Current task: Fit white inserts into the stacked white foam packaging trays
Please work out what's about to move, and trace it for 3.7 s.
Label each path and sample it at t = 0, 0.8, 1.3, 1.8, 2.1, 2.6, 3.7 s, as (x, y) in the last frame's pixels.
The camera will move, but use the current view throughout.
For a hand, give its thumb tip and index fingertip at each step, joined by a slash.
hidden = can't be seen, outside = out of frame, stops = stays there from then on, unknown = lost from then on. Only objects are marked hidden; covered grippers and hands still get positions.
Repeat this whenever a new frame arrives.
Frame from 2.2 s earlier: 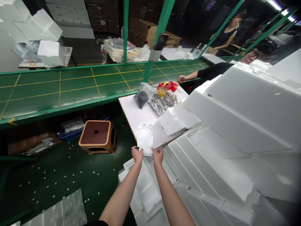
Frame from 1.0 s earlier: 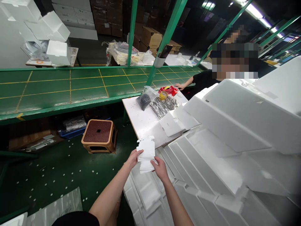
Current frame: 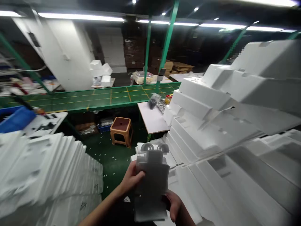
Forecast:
stack of white die-cut inserts: (152, 181) outside outside outside outside outside outside
left hand: (145, 171)/(144, 164) outside unknown
right hand: (172, 218)/(145, 197) outside outside outside unknown

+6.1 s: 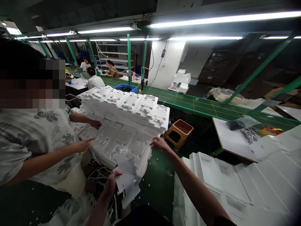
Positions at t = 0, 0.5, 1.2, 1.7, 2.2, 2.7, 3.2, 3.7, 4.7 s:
stack of white die-cut inserts: (127, 177) (121, 194) (118, 188) (125, 188) (138, 166) (142, 163) (138, 159) (137, 156) (123, 182)
left hand: (122, 174)/(122, 173) (116, 180)/(123, 174) (114, 175)/(120, 170) (122, 175)/(127, 173) (133, 158)/(135, 157) (136, 158)/(138, 156) unknown
right hand: (147, 147)/(148, 145) (124, 184)/(128, 178) (127, 175)/(127, 177) (135, 177)/(134, 178) (142, 155)/(141, 154) (144, 156)/(143, 157) (148, 161)/(147, 162) (147, 154)/(148, 156) (143, 144)/(143, 145)

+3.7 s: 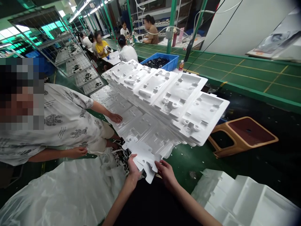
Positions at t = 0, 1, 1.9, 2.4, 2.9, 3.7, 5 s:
stack of white die-cut inserts: (143, 158) (123, 174) (126, 173) stops
right hand: (155, 160)/(158, 162) (159, 142)/(159, 142) (162, 137)/(162, 138) (163, 136)/(162, 137) stops

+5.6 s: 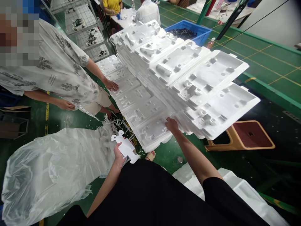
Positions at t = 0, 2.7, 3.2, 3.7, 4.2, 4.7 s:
stack of white die-cut inserts: (126, 148) (120, 124) (120, 124) (121, 125) (122, 125) (111, 126)
white foam packaging tray: (156, 130) hidden hidden (228, 111) stops
left hand: (123, 142)/(124, 138) (120, 119)/(121, 119) unknown

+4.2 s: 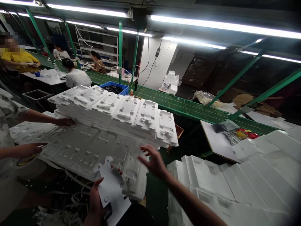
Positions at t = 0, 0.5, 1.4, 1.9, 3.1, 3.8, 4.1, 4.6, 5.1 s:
stack of white die-cut inserts: (112, 190) (100, 204) (82, 209) (83, 214) (72, 209) (93, 185) (100, 182) (98, 205) (98, 203)
single white die-cut insert: hidden hidden hidden (95, 202) (101, 190) (115, 174) (127, 168) (121, 158) (118, 158)
left hand: (104, 175)/(107, 166) (96, 187)/(105, 180) (77, 196)/(85, 193) (79, 195)/(86, 191) (68, 195)/(76, 186) (88, 176)/(92, 168) (94, 176)/(95, 169) (88, 203)/(86, 194) (87, 200)/(88, 189)
right hand: (141, 156)/(141, 148) (109, 186)/(112, 179) (90, 197)/(89, 194) (95, 190)/(99, 175) (102, 178)/(105, 175) (115, 168)/(115, 168) (125, 159)/(125, 161) (124, 154)/(122, 157) (116, 155)/(115, 156)

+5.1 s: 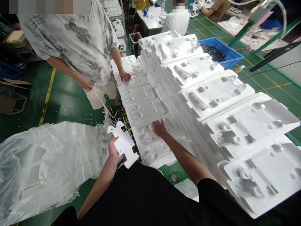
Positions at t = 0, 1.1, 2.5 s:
right hand: (155, 126)/(153, 126) (154, 126)/(152, 124) (152, 125)/(155, 117)

